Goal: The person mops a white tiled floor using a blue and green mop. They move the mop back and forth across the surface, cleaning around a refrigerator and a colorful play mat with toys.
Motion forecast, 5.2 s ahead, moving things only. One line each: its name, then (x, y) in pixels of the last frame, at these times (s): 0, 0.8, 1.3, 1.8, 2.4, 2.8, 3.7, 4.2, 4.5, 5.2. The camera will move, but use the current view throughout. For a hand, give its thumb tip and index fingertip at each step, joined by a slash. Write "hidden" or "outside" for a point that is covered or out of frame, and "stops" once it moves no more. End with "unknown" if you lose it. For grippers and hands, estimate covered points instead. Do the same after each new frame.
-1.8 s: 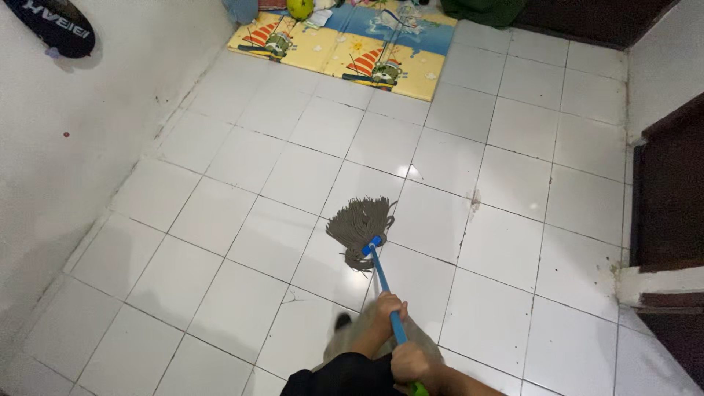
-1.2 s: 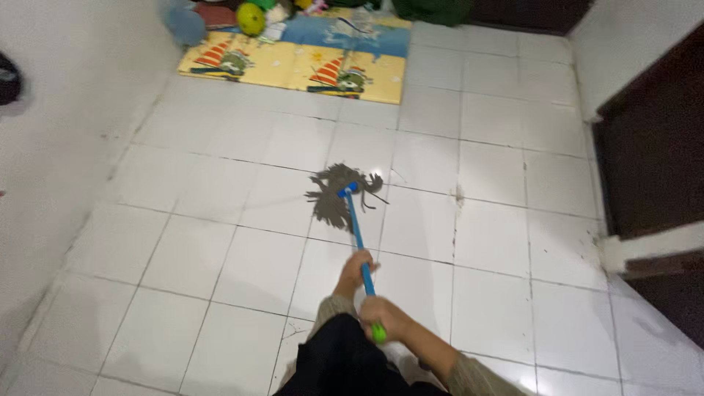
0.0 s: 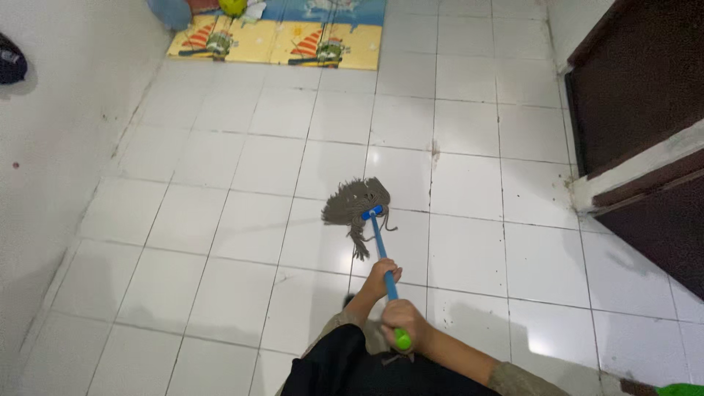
string mop with blue and green handle: (381, 244) (389, 187) (462, 268) (460, 226) (448, 156) (506, 222) (517, 173) (534, 150) (571, 205) (604, 205)
left hand: (401, 268)/(390, 275) (407, 225)/(403, 222) (479, 304)/(472, 304) (475, 274)/(470, 273) (468, 202)/(456, 195) (508, 260)/(514, 259) (517, 215)/(519, 210) (540, 196)/(534, 191) (571, 246)/(571, 246) (593, 249)/(594, 249)
right hand: (386, 329)/(397, 331) (385, 267)/(394, 268) (485, 354)/(500, 356) (486, 328)/(500, 331) (462, 218)/(473, 220) (555, 303)/(571, 305) (523, 250)/(533, 251) (551, 222)/(568, 222) (624, 285)/(642, 286) (635, 298)/(648, 296)

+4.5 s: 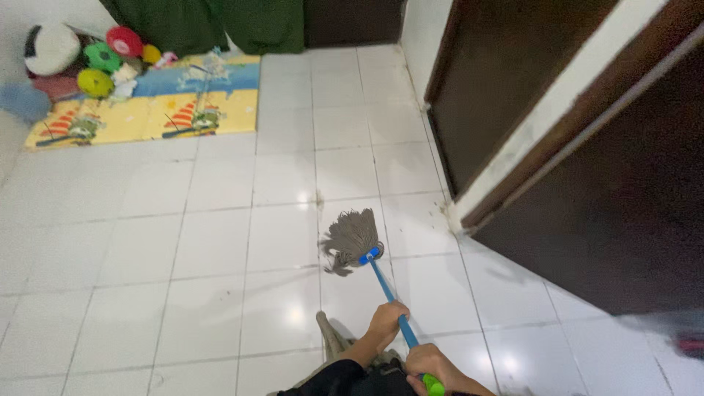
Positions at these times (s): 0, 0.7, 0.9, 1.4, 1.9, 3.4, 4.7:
string mop with blue and green handle: (384, 284) (421, 274) (415, 228) (434, 226) (494, 312) (437, 257) (315, 250)
left hand: (403, 318)/(404, 319) (430, 314)/(428, 315) (423, 263)/(422, 265) (448, 266)/(444, 262) (503, 339)/(504, 334) (458, 274)/(456, 272) (357, 259)/(355, 254)
right hand: (409, 377)/(422, 377) (433, 382)/(443, 379) (420, 311)/(430, 312) (454, 302)/(466, 301) outside/(543, 394) (529, 324)/(526, 309) (398, 276)/(399, 267)

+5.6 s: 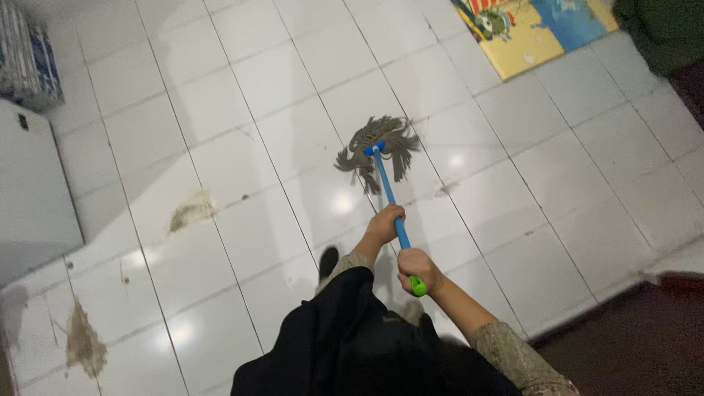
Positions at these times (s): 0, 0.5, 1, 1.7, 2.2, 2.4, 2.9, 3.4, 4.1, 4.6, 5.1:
string mop with blue and green handle: (386, 184) (349, 107) (348, 195) (324, 109) (298, 31) (305, 70) (297, 136) (274, 64) (245, 57) (233, 131) (215, 55)
left hand: (402, 220)/(401, 218) (362, 156)/(358, 154) (376, 243)/(380, 244) (345, 150)/(348, 152) (316, 79)/(316, 73) (327, 127)/(322, 118) (327, 198)/(325, 191) (294, 112)/(293, 111) (277, 95)/(270, 104) (276, 163)/(266, 171) (257, 95)/(247, 100)
right hand: (401, 273)/(409, 273) (331, 176)/(337, 178) (373, 299)/(384, 306) (334, 181)/(336, 181) (292, 95)/(294, 95) (299, 154)/(304, 152) (311, 223)/(317, 220) (264, 146)/(266, 141) (221, 104)/(227, 104) (220, 198)/(236, 196) (220, 111)/(225, 109)

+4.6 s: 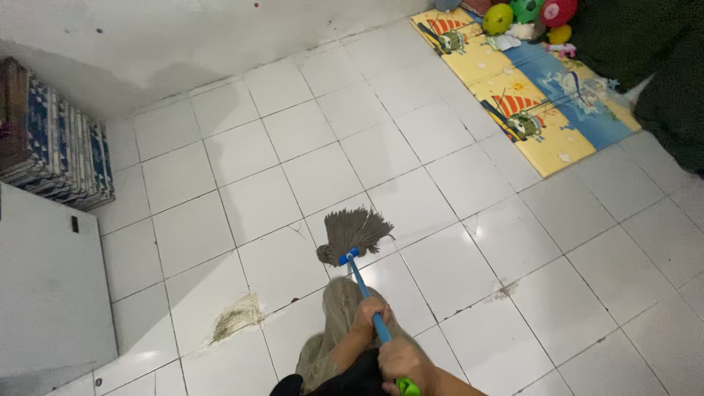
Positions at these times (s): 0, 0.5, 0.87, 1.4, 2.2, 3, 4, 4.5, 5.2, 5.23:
string mop with blue and green handle: (361, 282) (331, 200) (311, 167) (327, 262) (282, 199) (250, 240) (204, 151) (197, 182) (173, 217) (172, 215)
left hand: (390, 304)/(380, 314) (360, 229)/(351, 234) (328, 199)/(323, 199) (361, 297)/(358, 293) (310, 226)/(308, 227) (286, 273)/(286, 272) (229, 188)/(230, 186) (217, 220)/(216, 223) (203, 251)/(200, 253) (203, 249)/(199, 251)
right hand: (383, 381)/(396, 376) (350, 263)/(356, 262) (303, 217)/(308, 217) (359, 348)/(369, 344) (294, 264)/(302, 262) (253, 324)/(266, 321) (188, 218)/(195, 217) (154, 272)/(162, 267) (117, 290)/(125, 292) (116, 287)/(123, 287)

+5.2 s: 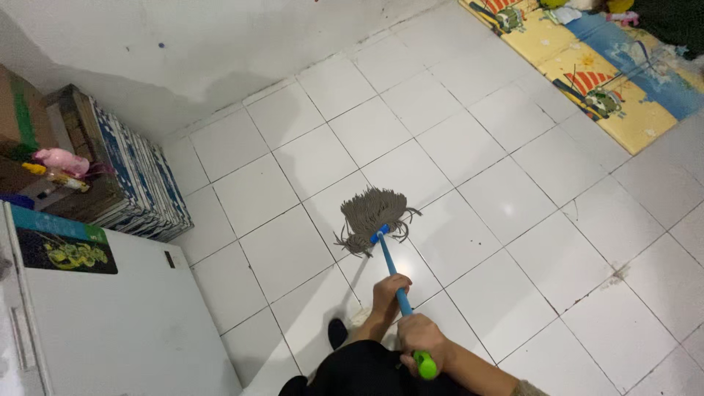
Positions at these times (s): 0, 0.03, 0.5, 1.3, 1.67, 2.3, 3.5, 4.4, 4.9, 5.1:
string mop with blue and green handle: (388, 259) (386, 257) (347, 202) (365, 269) (348, 246) (314, 187) (304, 226) (316, 285) (303, 280) (276, 236)
left hand: (407, 289)/(406, 291) (405, 286)/(403, 289) (362, 240)/(362, 240) (392, 319)/(393, 320) (367, 288)/(370, 286) (333, 220)/(331, 223) (324, 255)/(326, 255) (353, 314)/(353, 315) (326, 312)/(330, 317) (296, 261)/(297, 263)
right hand: (402, 357)/(414, 358) (399, 353)/(410, 353) (351, 300)/(357, 298) outside (374, 356)/(382, 356) (314, 277)/(324, 272) (310, 318)/(322, 318) (370, 395)/(384, 392) outside (284, 337)/(295, 332)

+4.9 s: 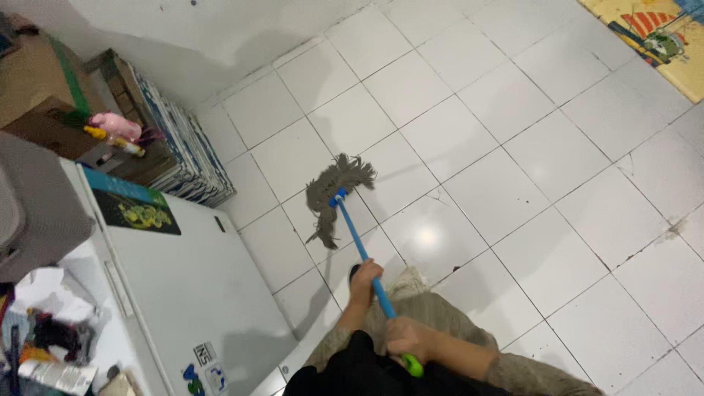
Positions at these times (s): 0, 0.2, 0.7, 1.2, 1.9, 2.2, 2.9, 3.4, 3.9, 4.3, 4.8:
string mop with blue and green handle: (355, 235) (326, 194) (317, 145) (385, 199) (390, 134) (390, 95) (431, 187) (428, 116) (447, 101) (463, 171) (465, 146)
left hand: (376, 267)/(380, 271) (344, 219)/(344, 221) (354, 185)/(347, 184) (424, 245)/(415, 247) (409, 175)/(405, 173) (409, 141)/(406, 139) (449, 244)/(448, 243) (440, 165)/(436, 165) (458, 156)/(459, 153) (474, 240)/(475, 237) (465, 197)/(466, 197)
right hand: (391, 361)/(403, 352) (344, 286)/(354, 281) (346, 217)/(353, 215) (426, 289)/(436, 291) (401, 205)/(405, 203) (405, 159)/(410, 158) (453, 283)/(461, 285) (441, 196)/(449, 195) (471, 164)/(476, 167) (490, 256)/(494, 260) (469, 214)/(474, 216)

